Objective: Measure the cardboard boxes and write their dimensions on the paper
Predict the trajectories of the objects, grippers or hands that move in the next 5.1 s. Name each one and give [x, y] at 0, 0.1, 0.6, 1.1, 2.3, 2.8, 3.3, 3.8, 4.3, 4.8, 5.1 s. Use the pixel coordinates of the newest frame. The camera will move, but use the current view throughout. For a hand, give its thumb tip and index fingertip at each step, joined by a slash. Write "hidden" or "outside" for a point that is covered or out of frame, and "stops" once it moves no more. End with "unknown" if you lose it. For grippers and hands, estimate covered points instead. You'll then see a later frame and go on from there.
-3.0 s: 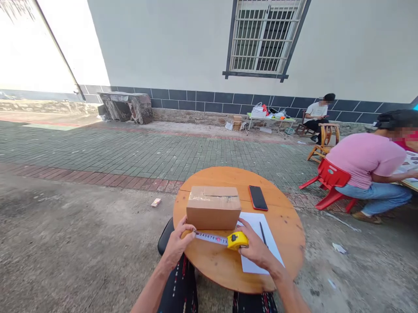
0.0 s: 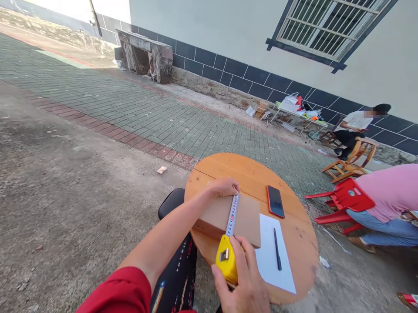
brown cardboard box: [229, 218] [229, 218] [229, 218] [229, 218] [229, 218] [229, 215] [229, 203] [227, 204] [230, 194] [228, 190] [228, 190]
yellow tape measure: [227, 258] [227, 258] [226, 257] [227, 254] [278, 245] [262, 222] [252, 193] [236, 180] stops
left hand: [235, 194]/[238, 195] [235, 194]/[239, 195] [240, 194]/[237, 194] [241, 193]/[237, 192] [206, 200]/[200, 188] [216, 201]/[214, 202] [219, 189]/[216, 190] [214, 189]/[212, 189] [216, 184]/[214, 184] [207, 202]/[202, 195] [227, 281]/[231, 276]
right hand: [221, 262]/[229, 237] [221, 262]/[229, 237] [221, 261]/[230, 237] [226, 259]/[233, 234] [290, 260]/[293, 247] [278, 231]/[272, 221] [259, 203]/[264, 192] [258, 224]/[260, 209] [250, 212]/[256, 198] [289, 237]/[281, 233] [287, 263]/[274, 250]

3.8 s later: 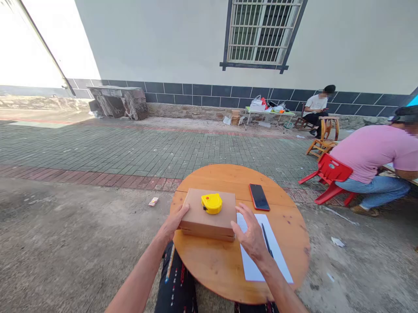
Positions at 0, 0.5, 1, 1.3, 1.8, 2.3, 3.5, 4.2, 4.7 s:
brown cardboard box: [208, 214] [209, 204] [208, 200] stops
black pen: [267, 240] [267, 240] [267, 240] [267, 241] [309, 254] [325, 300] [288, 252] [284, 237] [279, 236]
left hand: [189, 203]/[192, 204] [192, 198]/[193, 199] [185, 218]/[183, 213] [219, 292]/[223, 286] [255, 288]/[258, 267] [252, 283]/[256, 271] [259, 269]/[264, 270] [268, 267]/[267, 259] [267, 267]/[267, 258]
right hand: [234, 223]/[233, 208] [229, 214]/[233, 199] [269, 226]/[263, 224] [278, 252]/[264, 244] [296, 248]/[289, 241] [333, 292]/[314, 289] [276, 242]/[272, 244] [270, 230]/[269, 235] [268, 230]/[266, 236]

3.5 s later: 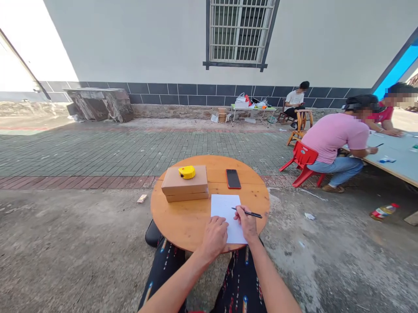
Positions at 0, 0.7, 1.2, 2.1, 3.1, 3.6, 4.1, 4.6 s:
black pen: [247, 212] [239, 195] [236, 195] stops
left hand: [224, 229]/[229, 229] [232, 227]/[232, 222] stops

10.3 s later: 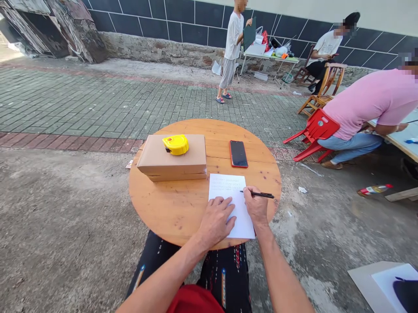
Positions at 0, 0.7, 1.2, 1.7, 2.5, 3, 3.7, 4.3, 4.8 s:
yellow tape measure: [176, 144] [176, 144] [176, 144] [176, 144] [176, 144] [176, 144] [176, 144] [191, 188] [194, 219]
black pen: [257, 194] [258, 193] [245, 197] [236, 196] [245, 189] stops
left hand: [234, 218]/[236, 209] [233, 218]/[236, 210] [231, 216]/[233, 215] [230, 216]/[233, 217] [230, 241]/[228, 219] [243, 242]/[236, 215] [146, 183]/[140, 168] [143, 154]/[147, 148] [147, 152]/[155, 148]
right hand: [246, 188]/[245, 192] [252, 186]/[251, 180] [245, 191]/[238, 183] [239, 189]/[230, 186] [237, 202]/[234, 192] [242, 198]/[240, 190] [203, 169]/[205, 154] [184, 199]/[185, 172] [194, 226]/[195, 199]

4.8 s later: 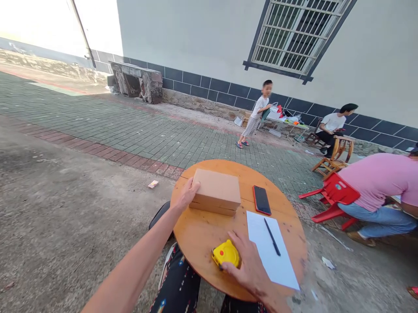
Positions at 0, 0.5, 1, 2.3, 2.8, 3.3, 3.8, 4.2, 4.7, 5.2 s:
brown cardboard box: [215, 192] [217, 198] [222, 208] [225, 210] stops
yellow tape measure: [226, 255] [227, 256] [227, 256] outside outside outside [286, 221] [266, 190] [265, 190] [268, 193]
left hand: [199, 182]/[202, 179] [195, 198]/[194, 184] [195, 221]/[195, 206] [228, 308]/outside unknown
right hand: [226, 262]/[227, 234] [240, 208]/[239, 201] [244, 225]/[243, 215] outside/[237, 305] outside outside/[289, 307] [282, 230]/[280, 217] [264, 194]/[263, 187] [264, 193]/[263, 185] [265, 197]/[263, 187]

